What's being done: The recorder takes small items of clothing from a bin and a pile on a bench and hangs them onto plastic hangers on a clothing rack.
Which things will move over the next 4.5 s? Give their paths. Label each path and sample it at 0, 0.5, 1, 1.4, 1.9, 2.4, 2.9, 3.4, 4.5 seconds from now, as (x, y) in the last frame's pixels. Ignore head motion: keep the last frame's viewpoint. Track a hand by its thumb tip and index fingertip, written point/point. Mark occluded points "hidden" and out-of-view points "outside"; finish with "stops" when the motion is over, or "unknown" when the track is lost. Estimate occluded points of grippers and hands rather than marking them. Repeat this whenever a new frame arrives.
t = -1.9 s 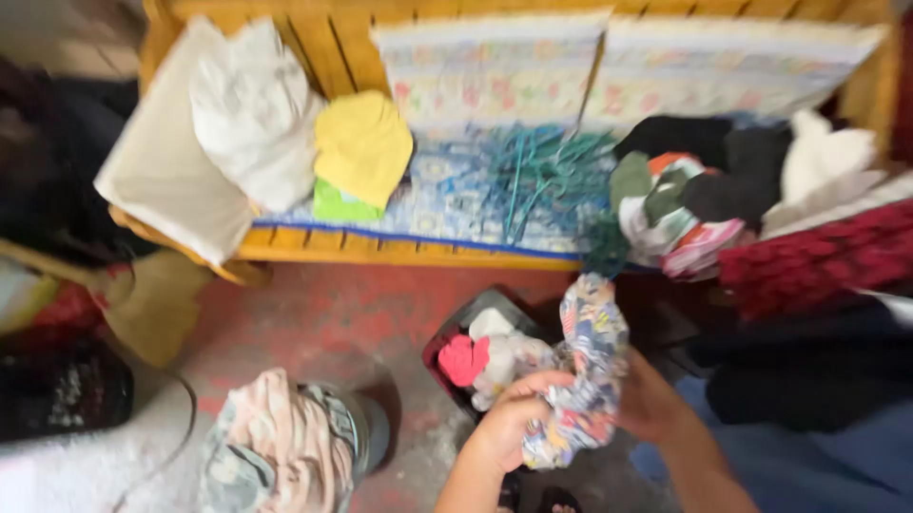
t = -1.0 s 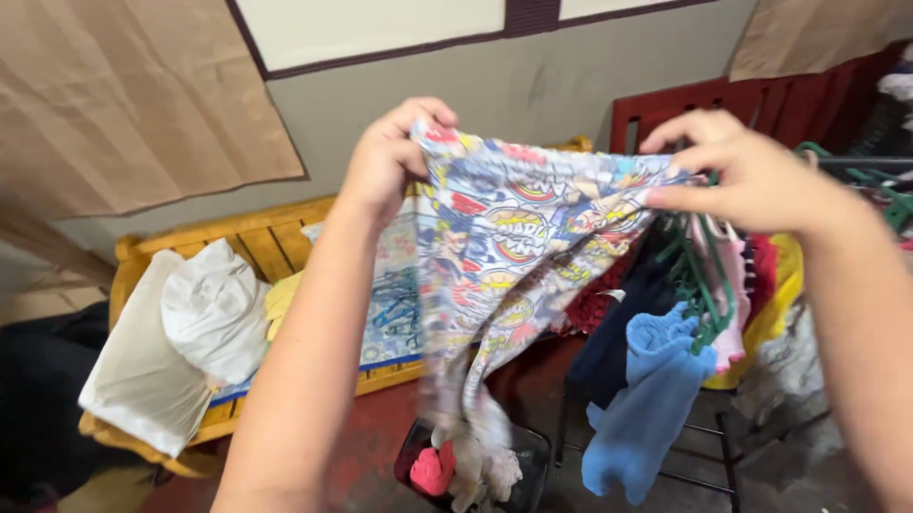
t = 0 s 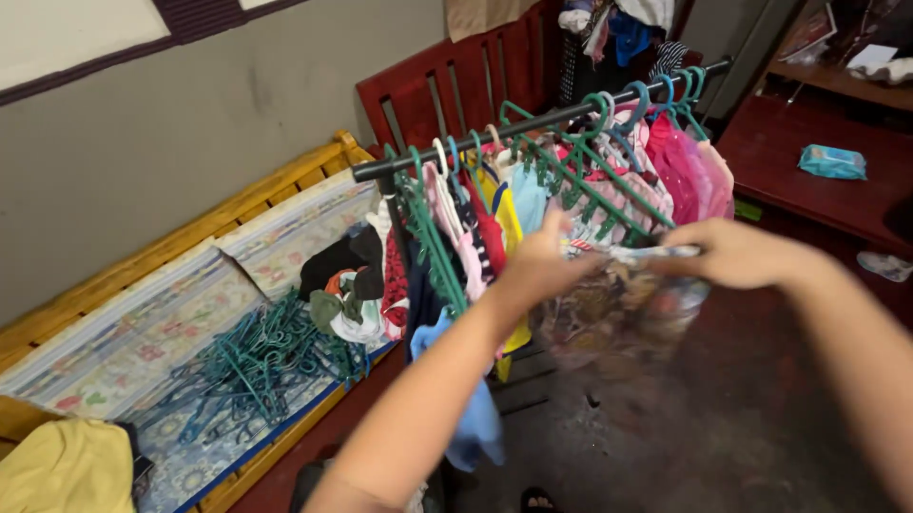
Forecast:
colorful cartoon-print pants: (621, 306) (555, 277) (544, 285) (536, 282) (531, 285) (540, 275) (533, 282) (525, 280) (524, 266)
green clip hanger: (588, 174) (593, 156) (589, 161) (591, 161) (587, 163) (587, 163) (587, 162) (567, 159) (574, 160)
left hand: (588, 256)/(562, 235) (535, 232)/(538, 217) (532, 234)/(537, 227) (522, 225)/(531, 225) (520, 228)/(526, 228) (525, 216)/(530, 213) (508, 238)/(505, 228) (506, 236)/(507, 225) (497, 219)/(504, 213)
right hand: (663, 269)/(663, 274) (557, 192)/(577, 182) (545, 209)/(568, 196) (549, 198)/(571, 193) (550, 211)/(573, 199) (560, 205)/(566, 213) (558, 221)/(579, 194) (544, 219)/(546, 200) (548, 199)/(549, 184)

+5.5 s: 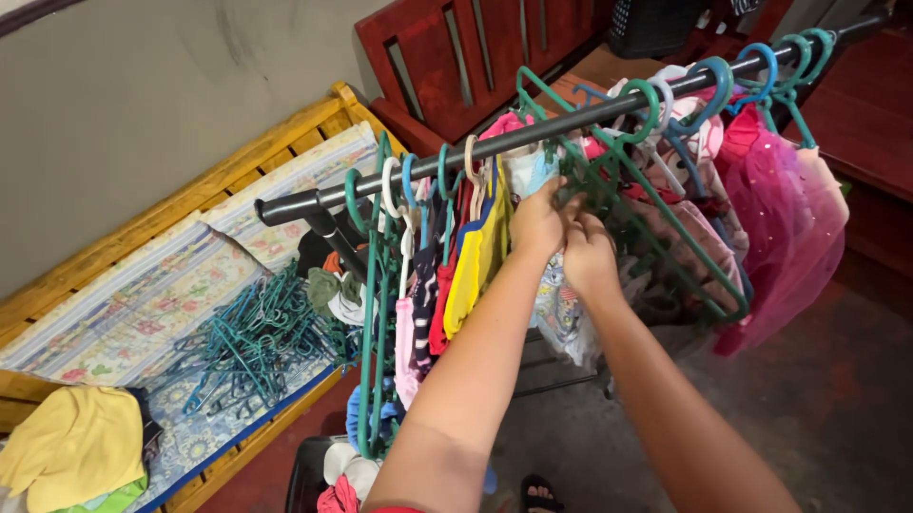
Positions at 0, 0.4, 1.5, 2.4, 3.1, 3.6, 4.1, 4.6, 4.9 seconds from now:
colorful cartoon-print pants: (559, 302) (550, 293) (533, 291) (503, 333) stops
green clip hanger: (621, 178) (609, 181) (602, 184) hidden hidden hidden hidden hidden hidden
green clip hanger: hidden hidden hidden hidden (344, 329) (328, 303) (315, 324) (299, 358) (256, 348)
left hand: (580, 199)/(565, 181) (579, 192)/(571, 187) (541, 220)/(538, 201) (36, 382)/(25, 377) (246, 483)/(252, 478) (301, 447)/(302, 442) (305, 379)/(311, 372) (290, 401)/(294, 391) (264, 441)/(272, 429)
right hand: (573, 223)/(567, 217) (571, 220)/(561, 218) (565, 193)/(553, 190) (202, 376)/(185, 361) (364, 359)/(366, 363) (360, 304)/(360, 309) (339, 342)/(343, 356) (314, 339)/(324, 360) (272, 373)/(273, 376)

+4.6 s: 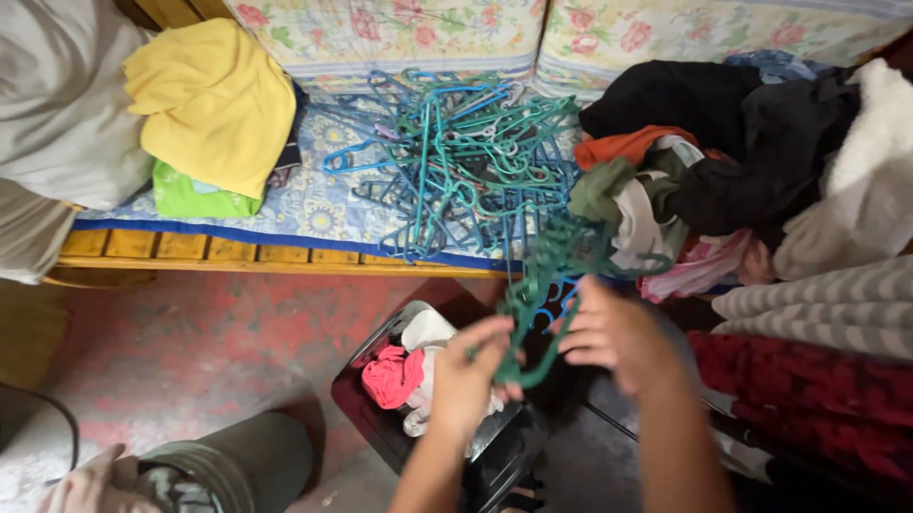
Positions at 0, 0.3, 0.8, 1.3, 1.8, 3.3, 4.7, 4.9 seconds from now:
green clip hanger: (556, 292) (553, 259) hidden hidden hidden hidden hidden hidden
pale pink shirt with teal trim: (447, 398) (447, 398) (447, 398) (447, 398) (447, 398) (447, 398) (418, 365) (414, 380)
white bra pads: (428, 339) (428, 339) hidden hidden hidden (441, 296) (361, 397) (380, 405)
left hand: (500, 340)/(508, 324) (447, 386)/(453, 358) unknown
right hand: (590, 278)/(569, 310) (540, 314)/(529, 311) unknown

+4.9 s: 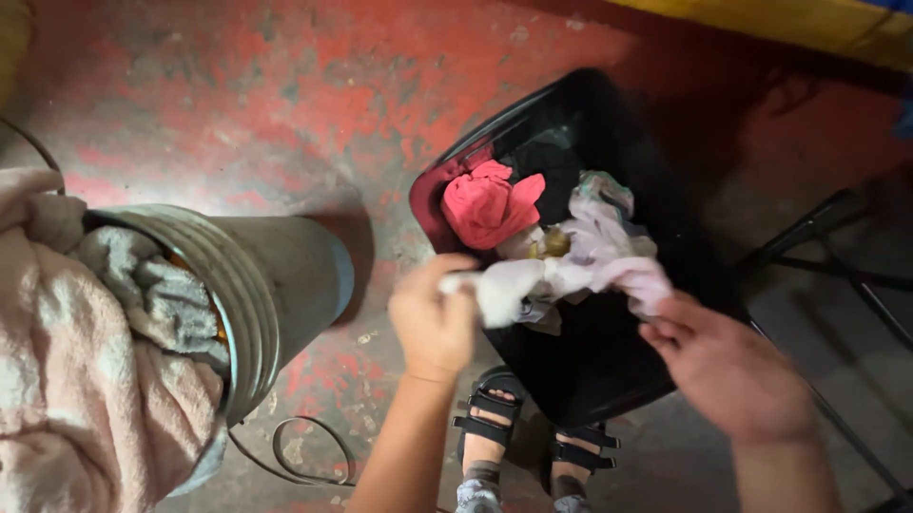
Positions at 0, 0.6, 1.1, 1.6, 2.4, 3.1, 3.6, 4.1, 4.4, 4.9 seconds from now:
right hand: (739, 334)/(674, 309) outside unknown

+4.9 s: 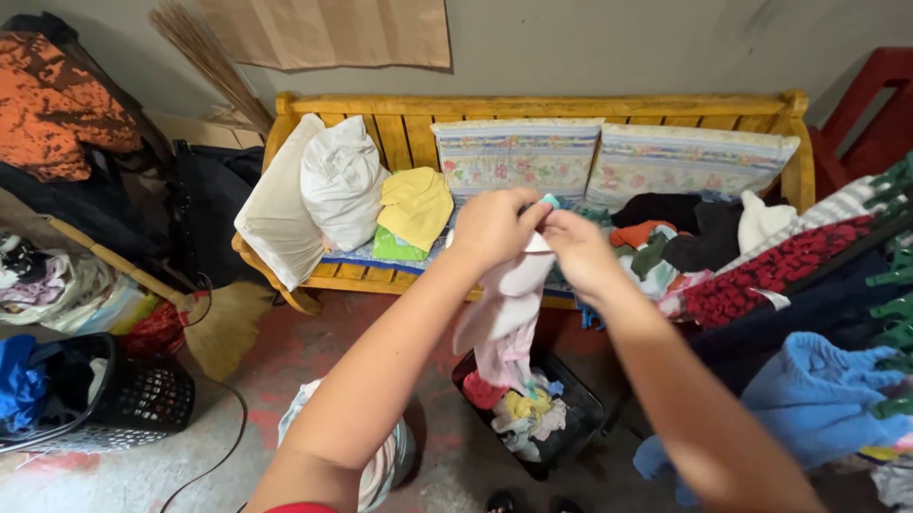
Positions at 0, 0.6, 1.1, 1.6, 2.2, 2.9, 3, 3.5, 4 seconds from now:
pale pink shirt with teal trim: (511, 331) (575, 230) (508, 320) (502, 292) (562, 261) (606, 286) (606, 288) (537, 361) (534, 265)
white bra pads: (514, 285) (478, 346) (476, 325) (474, 297) (511, 271) (527, 305) (532, 304) (539, 298) (495, 334)
left hand: (547, 206)/(539, 209) (500, 313)/(487, 295) (543, 247)/(529, 211) (505, 236)/(518, 235) (527, 223)/(524, 226) (554, 241)/(551, 245) (559, 244)/(562, 246) (566, 217)/(567, 218) (514, 239)/(506, 240)
right hand: (540, 236)/(534, 227) (631, 110)/(625, 110) (548, 258)/(536, 243) (529, 242)/(524, 198) (580, 192)/(572, 163) (627, 185)/(619, 180) (633, 186)/(623, 179) (565, 239)/(564, 236) (554, 228)/(562, 229)

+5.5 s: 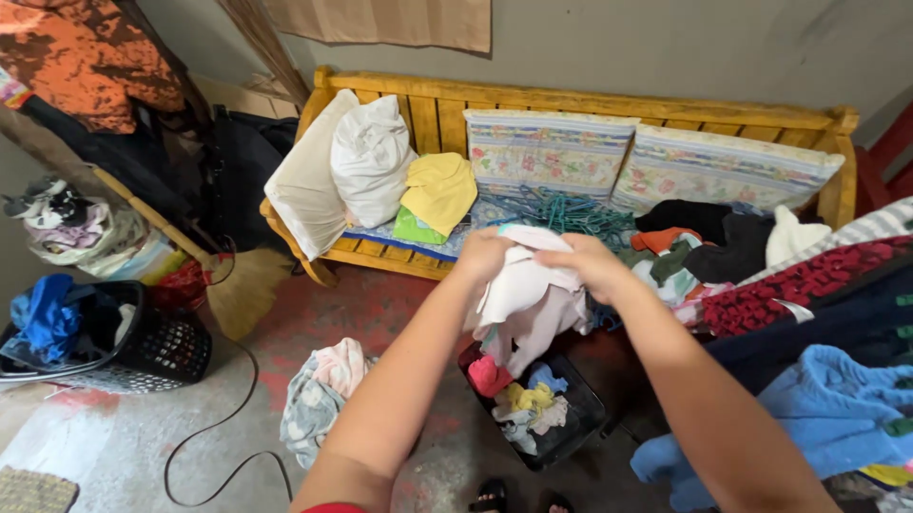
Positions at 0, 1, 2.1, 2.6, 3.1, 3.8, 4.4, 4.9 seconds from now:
pale pink shirt with teal trim: (542, 313) (541, 313) (566, 303) (544, 305) (516, 233) (475, 267) (518, 251) (508, 248)
white bra pads: (516, 282) (493, 348) (546, 348) (509, 365) (466, 284) (414, 271) (486, 275) (503, 275)
left hand: (517, 238)/(525, 237) (522, 265)/(526, 268) (528, 266)/(542, 268) (527, 266)/(554, 267) (471, 233)/(465, 234) (476, 223)/(465, 157) (509, 223)/(497, 239) (489, 243)/(494, 251)
right hand: (543, 258)/(541, 253) (550, 274)/(530, 263) (566, 274)/(563, 270) (589, 231)/(576, 227) (661, 75)/(665, 70) (483, 195)/(475, 203) (584, 259)/(581, 263) (591, 239)/(575, 242)

